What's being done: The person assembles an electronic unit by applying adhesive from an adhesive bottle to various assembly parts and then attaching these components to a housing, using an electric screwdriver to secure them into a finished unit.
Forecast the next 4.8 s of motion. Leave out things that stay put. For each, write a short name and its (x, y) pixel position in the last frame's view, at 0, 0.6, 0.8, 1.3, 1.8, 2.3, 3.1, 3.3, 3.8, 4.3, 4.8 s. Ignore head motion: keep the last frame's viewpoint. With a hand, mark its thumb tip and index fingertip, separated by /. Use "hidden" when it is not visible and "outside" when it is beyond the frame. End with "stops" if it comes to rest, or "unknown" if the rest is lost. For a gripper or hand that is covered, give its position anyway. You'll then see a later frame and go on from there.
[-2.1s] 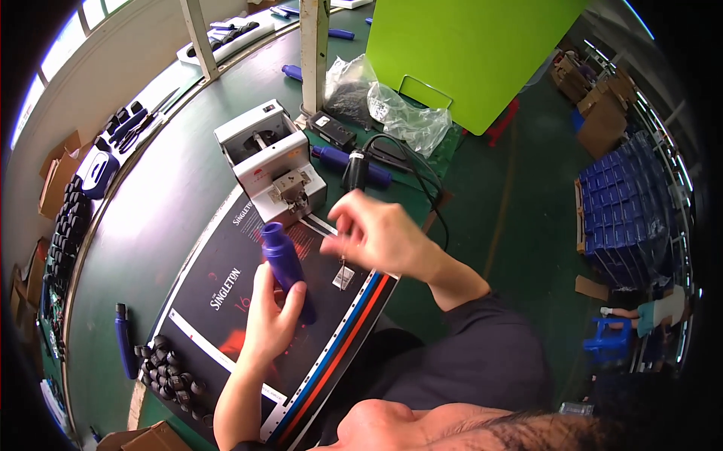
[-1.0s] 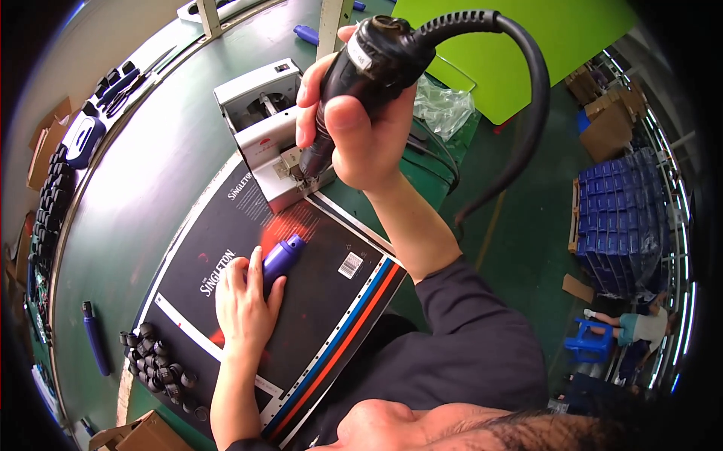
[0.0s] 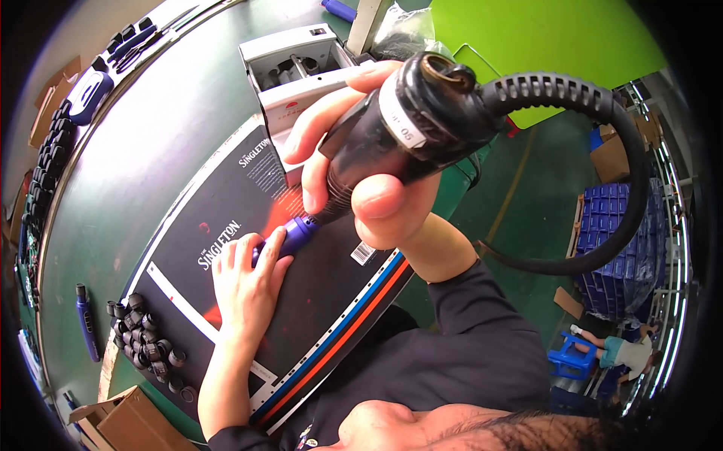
black corded electric screwdriver: (390, 133) (352, 138) (363, 147) (402, 135) (375, 154) (408, 190) stops
blue cylindrical housing: (279, 245) (276, 246) (238, 259) (163, 286) (150, 312) (224, 312) (215, 282) (217, 282) (221, 291) (277, 305) (286, 306)
small black end cap: hidden hidden hidden hidden hidden (253, 275) (254, 240) (258, 243) (259, 256) (312, 282) (312, 277)
right hand: (385, 205)/(357, 55) (320, 202)/(317, 94) (311, 207)/(328, 94) (428, 85)/(413, 84) (392, 98)/(407, 92) (262, 292)/(241, 257) (271, 253)/(248, 231) (270, 257)/(248, 234) (275, 262)/(253, 241) (269, 226)/(235, 225) (300, 197)/(250, 212)

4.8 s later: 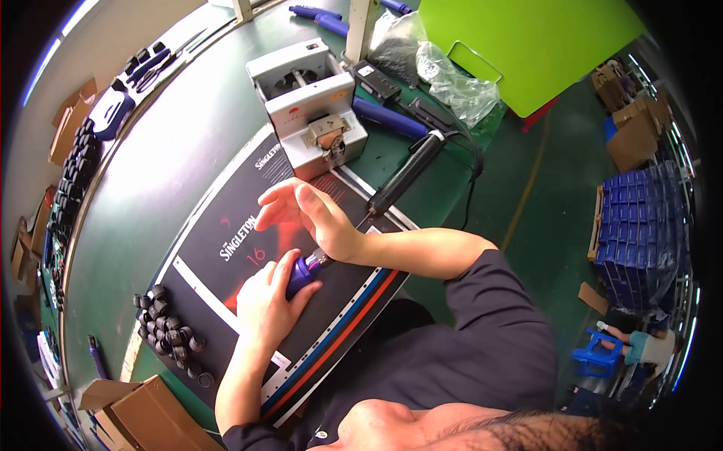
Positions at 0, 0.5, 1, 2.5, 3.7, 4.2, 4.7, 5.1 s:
black corded electric screwdriver: (406, 174) (406, 174) (406, 174) (474, 122) (359, 90) (307, 124) (315, 122) (399, 131)
blue cylindrical housing: (293, 282) (113, 273) (104, 330) stops
blue cylindrical housing: (333, 25) (333, 25) (323, 29) (288, 240) (287, 225) (284, 231) (285, 227) (154, 294)
small black end cap: (319, 258) (110, 246) (94, 297) stops
left hand: (316, 286)/(292, 252) (118, 269)/(106, 268) (179, 299)/(153, 274) (297, 252)/(276, 221) (284, 243)/(279, 213) (287, 243)/(280, 214) (283, 249)/(275, 214) (163, 308)/(143, 292)
right hand: (303, 185)/(263, 203) (353, 41)/(353, 30) (334, 37)/(338, 29) (519, 119)/(483, 73) (315, 123)/(331, 57) (260, 173)/(273, 115) (285, 149)/(289, 110) (394, 92)/(396, 96)

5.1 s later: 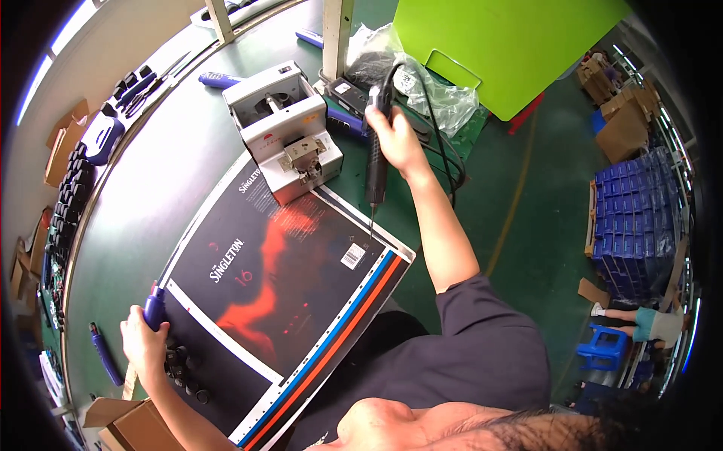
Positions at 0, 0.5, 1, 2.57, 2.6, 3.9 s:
black corded electric screwdriver: (377, 147) (361, 162) stops
blue cylindrical housing: (151, 315) (155, 309) (222, 296) (234, 284) (235, 284) (115, 256)
small black end cap: hidden hidden (251, 279) (275, 261) (281, 261) (118, 227)
left hand: (161, 327)/(141, 313) (171, 310)/(155, 305) (235, 276)/(237, 271) (255, 293)/(241, 261) (259, 294)/(244, 262) (132, 257)/(116, 253)
right hand: (369, 108)/(374, 111) (362, 125)/(379, 115) (278, 280)/(251, 257) (268, 251)/(286, 257) (269, 245)/(277, 247) (370, 133)/(378, 120)

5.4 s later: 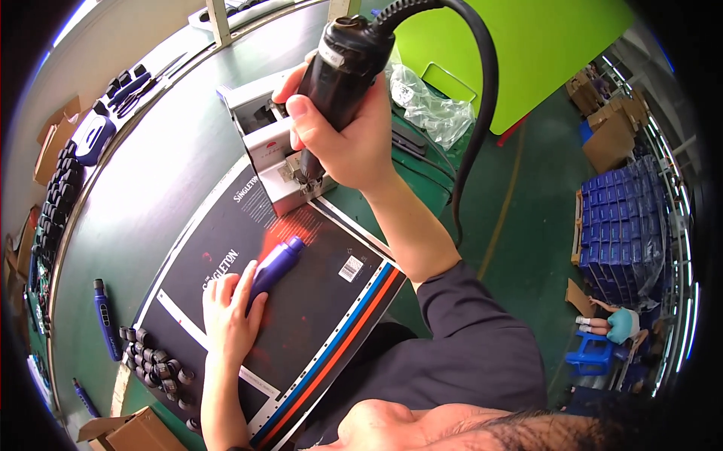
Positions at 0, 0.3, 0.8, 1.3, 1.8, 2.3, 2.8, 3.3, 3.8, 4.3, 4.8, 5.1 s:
black corded electric screwdriver: (337, 92) (342, 109) (295, 179) (296, 192) (387, 157) (364, 180) (339, 189) stops
blue cylindrical housing: (269, 271) (267, 274) (257, 275) (254, 271) (143, 312) (107, 326) (183, 344) (210, 324) (215, 322) (254, 326) (256, 325) (204, 294)
small black end cap: hidden hidden hidden hidden hidden hidden (205, 332) (214, 298) (227, 301) (255, 313) (253, 311) (217, 270)
left hand: (258, 296)/(251, 266) (270, 294)/(256, 264) (270, 294)/(263, 262) (272, 292)/(265, 260) (168, 317)/(145, 302) (127, 323)/(119, 326) (208, 308)/(215, 296) (248, 315)/(218, 290) (242, 319)/(221, 291) (273, 331)/(260, 298) (280, 335)/(264, 302) (225, 298)/(199, 277)
right hand: (284, 110)/(310, 68) (298, 124)/(321, 77) (258, 220)/(265, 167) (265, 239)/(268, 170) (411, 115)/(388, 114) (371, 156)/(391, 143) (291, 253)/(272, 225) (266, 285)/(246, 263) (266, 301)/(254, 276) (256, 272)/(228, 269) (261, 295)/(230, 285) (294, 241)/(266, 202)

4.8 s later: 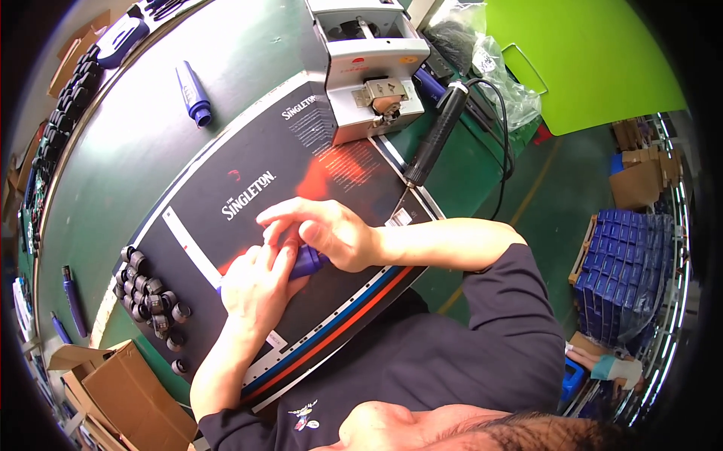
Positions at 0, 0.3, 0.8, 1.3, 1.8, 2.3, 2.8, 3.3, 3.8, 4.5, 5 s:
black corded electric screwdriver: (437, 133) (437, 133) (436, 134) (571, 113) (516, 42) (521, 94) (446, 104) (442, 96) (433, 111) (425, 127) (437, 129)
blue cylindrical housing: (289, 267) (243, 218) (105, 155) (65, 293) stops
blue cylindrical housing: (193, 94) (193, 94) (193, 94) (227, 111) (338, 207) (333, 194) (324, 189) (329, 193) (171, 289) (155, 300) (143, 284)
small black end cap: (328, 256) (272, 191) (124, 229) (52, 257) stops
left hand: (298, 279)/(291, 239) (248, 226)/(221, 198) (126, 159)/(111, 145) (221, 138)/(212, 91) (311, 223)/(311, 191) (317, 215)/(314, 181) (315, 207)/(308, 174) (317, 208)/(311, 170) (171, 301)/(155, 278) (158, 314)/(141, 285) (164, 283)/(148, 272)
right hand: (308, 232)/(262, 213) (384, 176)/(349, 122) (437, 113)/(476, 95) (619, 118)/(586, 56) (455, 21)/(489, 7) (481, 124)/(462, 31) (377, 142)/(402, 60) (394, 136)/(408, 57) (448, 72)/(454, 71) (445, 93)/(458, 83) (464, 102)/(471, 92)

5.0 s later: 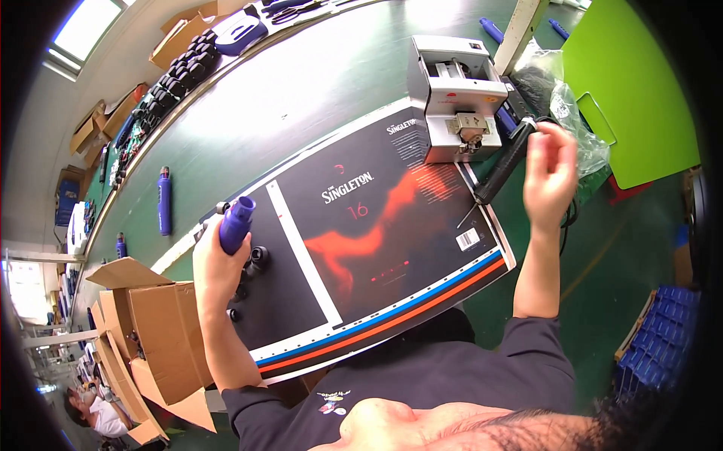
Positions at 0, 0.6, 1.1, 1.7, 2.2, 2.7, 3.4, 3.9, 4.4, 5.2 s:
blue cylindrical housing: (233, 229) (306, 221) (332, 219) (333, 226) (365, 256) (367, 250) (184, 180) (177, 203) stops
blue cylindrical housing: (493, 30) (493, 30) (493, 30) (493, 30) (493, 30) (493, 30) (487, 33) (484, 34) (426, 23) (407, 211)
small black end cap: hidden (345, 227) (379, 197) (376, 209) (413, 240) (406, 239) (187, 160) (177, 172) stops
left hand: (248, 239)/(235, 227) (333, 221)/(325, 206) (355, 230)/(337, 194) (348, 236)/(337, 198) (374, 269)/(378, 231) (382, 264)/(379, 228) (192, 184)/(175, 174) (312, 245)/(312, 216) (350, 223)/(313, 158) (399, 239)/(417, 202)
right hand: (531, 138)/(537, 130) (355, 250)/(339, 217) (384, 215)/(377, 183) (383, 224)/(378, 197) (402, 182)/(364, 177) (404, 177)/(363, 185) (494, 32)/(495, 22) (491, 53)/(497, 36) (419, 57)/(429, 31) (501, 147)/(519, 136)

